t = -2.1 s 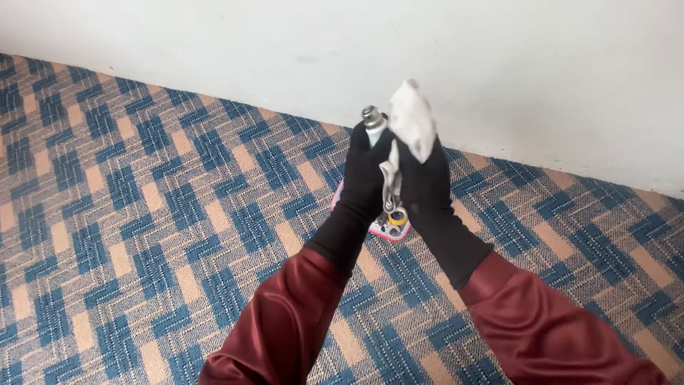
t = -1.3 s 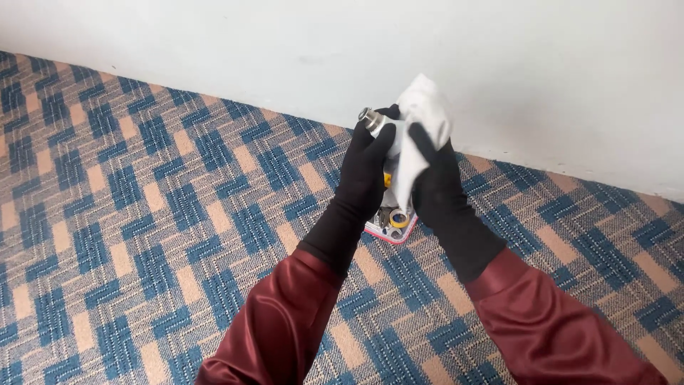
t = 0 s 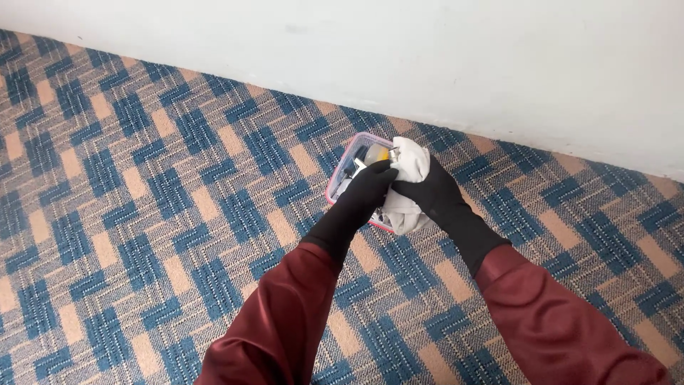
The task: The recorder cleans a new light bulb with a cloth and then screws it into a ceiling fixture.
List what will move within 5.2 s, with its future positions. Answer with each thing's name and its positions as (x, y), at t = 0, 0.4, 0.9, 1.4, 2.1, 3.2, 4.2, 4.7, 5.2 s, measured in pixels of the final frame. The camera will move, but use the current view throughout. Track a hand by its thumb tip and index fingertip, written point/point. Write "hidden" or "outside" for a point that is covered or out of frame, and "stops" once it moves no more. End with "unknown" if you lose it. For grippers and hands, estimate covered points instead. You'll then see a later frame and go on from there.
white cloth: (408, 171) (405, 189) (406, 187) (420, 183) (418, 182) (424, 192) (405, 163) (407, 150) (422, 120)
white light bulb: hidden (349, 196) (349, 196) hidden hidden hidden (372, 167) (389, 147) (398, 127)
left hand: (396, 171)/(404, 167) (389, 197)/(391, 182) (394, 209)/(399, 182) (368, 199)/(374, 194) (370, 183)/(363, 158) (365, 182)/(357, 166) (365, 151)/(369, 152) (384, 132)/(396, 132) (394, 136)/(406, 119)
right hand: (393, 186)/(409, 152) (396, 193)/(410, 170) (405, 197)/(411, 182) (410, 194)/(419, 180) (409, 193)/(416, 177) (426, 189)/(422, 181) (409, 167)/(406, 156) (398, 143)/(397, 129) (419, 132)/(422, 119)

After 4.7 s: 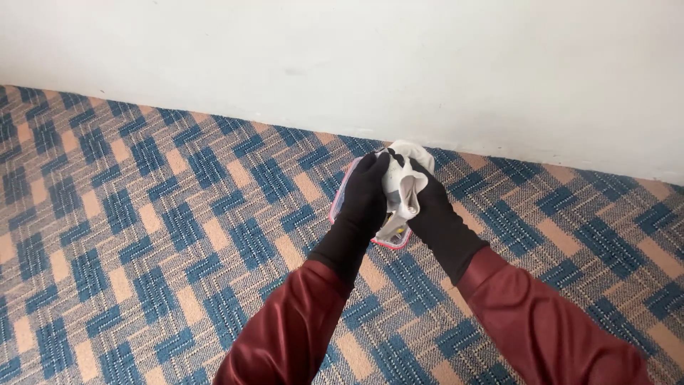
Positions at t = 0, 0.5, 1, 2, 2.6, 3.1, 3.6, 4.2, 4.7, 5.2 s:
white cloth: (406, 173) (420, 145) (449, 134) (398, 155) (416, 147) (418, 127) (394, 130) (402, 138) (439, 125) (439, 112)
white light bulb: (389, 171) (397, 152) (410, 153) (393, 175) (383, 135) (391, 144) (359, 129) (368, 123) (389, 138) (398, 133)
left hand: (384, 156)/(395, 157) (394, 160)/(405, 145) (417, 177)/(409, 148) (416, 190)/(415, 163) (393, 150)/(382, 127) (404, 159)/(398, 130) (364, 125)/(374, 121) (355, 120)/(380, 114) (380, 128)/(391, 109) (412, 150)/(411, 124)
right hand: (398, 167)/(396, 154) (417, 156)/(420, 144) (476, 129)/(452, 116) (402, 164)/(408, 139) (422, 148)/(409, 135) (407, 153)/(411, 124) (378, 162)/(391, 129) (395, 149)/(395, 140) (444, 119)/(418, 112) (431, 130)/(429, 117)

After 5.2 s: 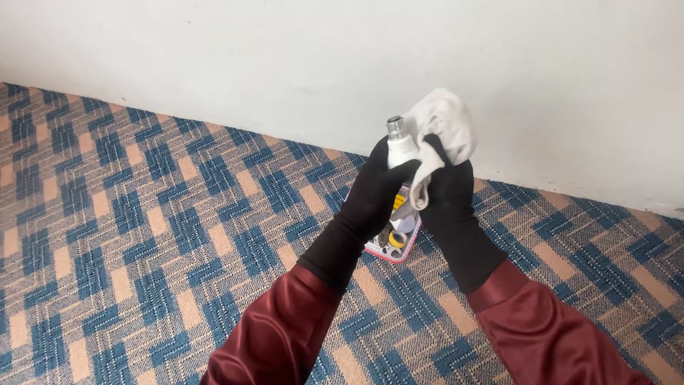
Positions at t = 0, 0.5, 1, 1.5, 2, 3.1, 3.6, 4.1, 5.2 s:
white cloth: (440, 130) (455, 148) (401, 138) (421, 139) (419, 151) (416, 166) (438, 166) (423, 147) (415, 138)
white light bulb: (401, 149) (383, 155) (374, 138) (391, 144) (371, 141) (379, 138) (395, 142) (362, 146) (381, 142)
left hand: (414, 165)/(414, 141) (376, 148)/(380, 135) (382, 143)/(386, 118) (410, 159)/(392, 122) (381, 139)/(377, 127) (387, 139)/(393, 124) (404, 146)/(412, 126) (370, 144)/(370, 133) (390, 157)/(375, 126)
right hand: (433, 147)/(431, 135) (482, 115)/(451, 121) (401, 161)/(426, 127) (440, 128)/(418, 119) (448, 143)/(430, 131) (424, 183)/(424, 169) (391, 158)/(408, 133) (425, 168)/(431, 146) (405, 142)/(393, 142)

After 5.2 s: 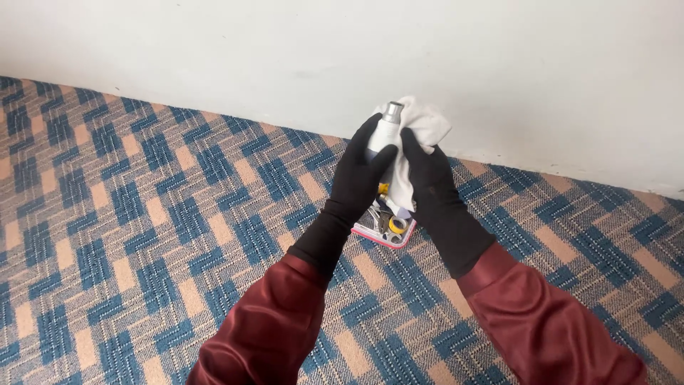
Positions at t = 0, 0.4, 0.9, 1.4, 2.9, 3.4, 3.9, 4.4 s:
white cloth: (419, 130) (430, 135) (434, 121) (413, 151) (407, 151) (422, 162) (415, 156) (425, 143)
white light bulb: (385, 135) (385, 136) (401, 159) (393, 133) (377, 137) (387, 138) (358, 125) (380, 136)
left hand: (393, 150)/(378, 118) (399, 158)/(378, 125) (410, 183)/(405, 148) (407, 154)/(383, 120) (379, 137)/(375, 112) (384, 143)/(387, 118) (350, 121)/(355, 105) (383, 139)/(385, 122)
right hand: (409, 134)/(397, 134) (445, 124)/(430, 115) (445, 121)/(439, 123) (428, 136)/(405, 123) (389, 146)/(406, 113) (385, 165)/(400, 124) (389, 157)/(378, 132) (439, 121)/(414, 113)

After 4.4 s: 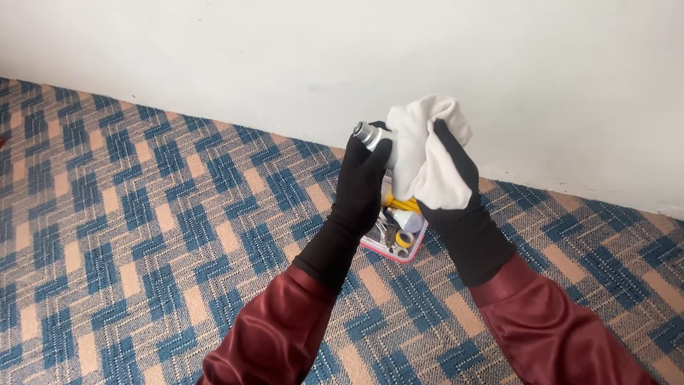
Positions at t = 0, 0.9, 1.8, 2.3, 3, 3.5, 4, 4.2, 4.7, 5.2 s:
white cloth: (426, 150) (428, 148) (412, 141) (438, 135) (430, 135) (440, 129) (437, 132) (440, 133) (434, 129) (414, 138)
white light bulb: (382, 143) (388, 139) (374, 149) (396, 149) (389, 142) (397, 140) (397, 144) (399, 144) (392, 141) (375, 137)
left hand: (384, 146)/(386, 129) (387, 140)/(386, 115) (377, 153)/(384, 132) (412, 174)/(389, 124) (364, 146)/(384, 133) (411, 152)/(396, 128) (398, 161)/(396, 134) (392, 155)/(393, 134) (393, 154)/(393, 133) (386, 148)/(384, 130)
right hand: (440, 129)/(415, 121) (423, 130)/(395, 120) (387, 162)/(391, 154) (413, 174)/(416, 136) (406, 158)/(402, 146) (418, 140)/(418, 134) (423, 143)/(418, 142) (417, 149)/(416, 143) (416, 143)/(410, 146) (394, 157)/(400, 146)

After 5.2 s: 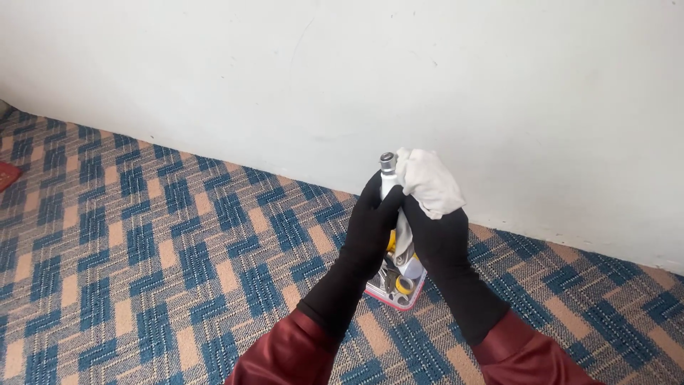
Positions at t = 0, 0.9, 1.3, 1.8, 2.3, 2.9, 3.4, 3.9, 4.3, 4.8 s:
white cloth: (427, 184) (441, 179) (399, 192) (423, 219) (418, 225) (445, 182) (445, 188) (445, 186) (465, 181) (478, 183)
white light bulb: (390, 180) (375, 190) (366, 183) (389, 195) (382, 188) (407, 199) (405, 186) (406, 181) (420, 193) (403, 197)
left hand: (400, 191)/(399, 174) (375, 199)/(382, 176) (376, 202)/(382, 184) (392, 196)/(395, 171) (382, 190)/(388, 172) (414, 204)/(415, 188) (416, 198)/(413, 178) (400, 183)/(406, 166) (428, 209)/(425, 185) (396, 203)/(407, 186)
right hand: (408, 200)/(413, 190) (423, 193)/(421, 189) (396, 195)/(402, 177) (397, 223)/(404, 200) (407, 212)/(401, 206) (436, 194)/(422, 185) (424, 199)/(417, 190) (424, 203)/(432, 188) (442, 192)/(445, 179) (467, 187)/(470, 175)

